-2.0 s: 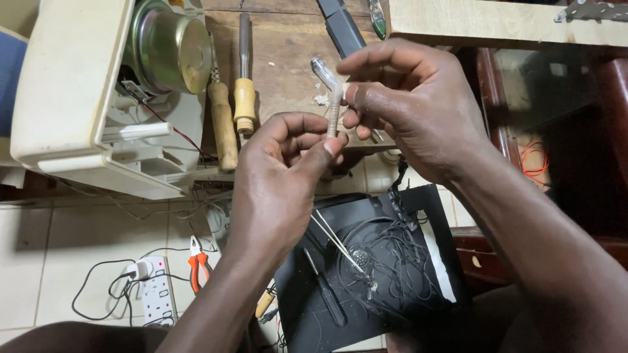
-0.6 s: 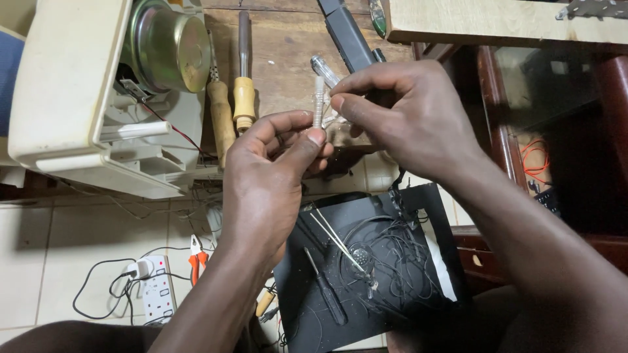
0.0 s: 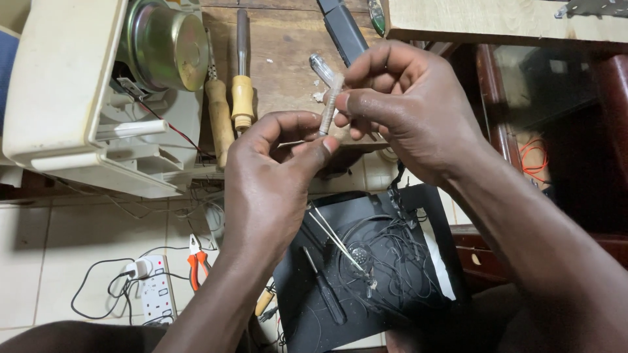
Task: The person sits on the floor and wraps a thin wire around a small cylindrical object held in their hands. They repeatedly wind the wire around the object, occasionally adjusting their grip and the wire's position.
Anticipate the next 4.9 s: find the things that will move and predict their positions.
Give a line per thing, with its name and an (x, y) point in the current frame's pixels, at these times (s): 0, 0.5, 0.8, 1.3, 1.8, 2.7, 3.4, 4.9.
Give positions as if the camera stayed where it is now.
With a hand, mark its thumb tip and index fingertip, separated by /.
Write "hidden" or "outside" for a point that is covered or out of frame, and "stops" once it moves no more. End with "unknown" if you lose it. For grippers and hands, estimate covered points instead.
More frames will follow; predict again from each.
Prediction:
small wire-wound cylindrical rod: (329, 110) (323, 112) (335, 129) (327, 133) (307, 125) (319, 120) (324, 131) (307, 112)
left hand: (335, 137)/(322, 124) (314, 117)/(314, 106) (324, 114)/(331, 84) (316, 105)/(358, 111) (298, 99)/(328, 104) (299, 98)/(340, 102) (311, 119)/(337, 110) (287, 125)/(290, 118)
right hand: (332, 106)/(346, 84) (341, 110)/(341, 103) (339, 136)/(321, 162) (334, 142)/(322, 173) (301, 139)/(302, 177) (322, 142)/(309, 171) (327, 154)/(329, 173) (329, 100)/(330, 67)

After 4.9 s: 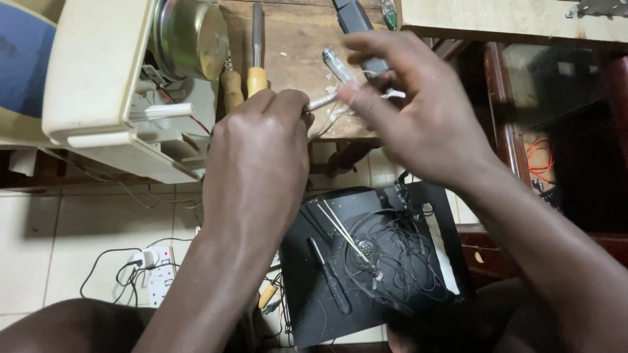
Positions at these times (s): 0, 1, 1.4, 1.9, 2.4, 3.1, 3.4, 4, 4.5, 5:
small wire-wound cylindrical rod: (320, 102) (337, 113) (324, 115) (318, 111) (320, 112) (326, 110) (332, 110) (338, 123) (333, 113) (339, 107)
left hand: (300, 114)/(303, 108) (325, 109)/(350, 77) (318, 100)/(356, 95) (309, 95)/(332, 89) (306, 96)/(332, 86) (313, 87)/(332, 91) (319, 86)/(342, 78) (330, 91)/(373, 98) (333, 81)/(333, 85) (329, 67)/(340, 76)
right hand: (343, 90)/(344, 58) (349, 119)/(330, 155) (334, 133)/(319, 168) (320, 128)/(325, 177) (326, 132)/(308, 164) (324, 130)/(325, 172) (343, 124)/(323, 146) (351, 144)/(332, 169) (330, 137)/(331, 172) (340, 130)/(336, 169)

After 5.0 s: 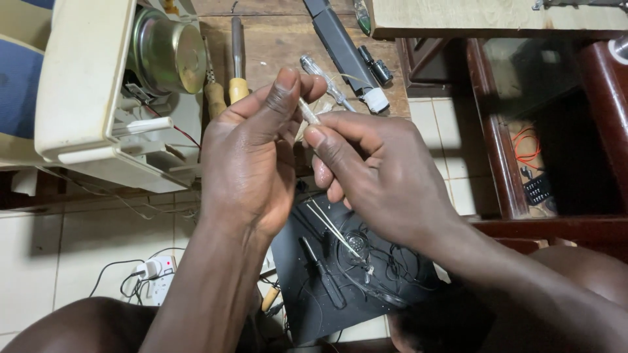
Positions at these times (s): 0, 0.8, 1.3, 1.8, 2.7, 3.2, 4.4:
small wire-wound cylindrical rod: (307, 112) (313, 108) (307, 111) (279, 102) (275, 112) (269, 113) (308, 82)
short whitish tube sleeve: hidden hidden hidden (328, 115) (314, 79) (281, 103) hidden
left hand: (293, 76)/(308, 83) (308, 60)/(306, 86) (298, 55)/(293, 92) (242, 52)/(251, 75) (241, 89)/(244, 98) (240, 93)/(242, 100) (315, 125)/(312, 106)
right hand: (309, 133)/(310, 170) (321, 134)/(323, 119) (327, 138)/(330, 114) (338, 133)/(338, 122) (295, 86)/(299, 54) (298, 82)/(303, 82) (318, 80)/(312, 89)

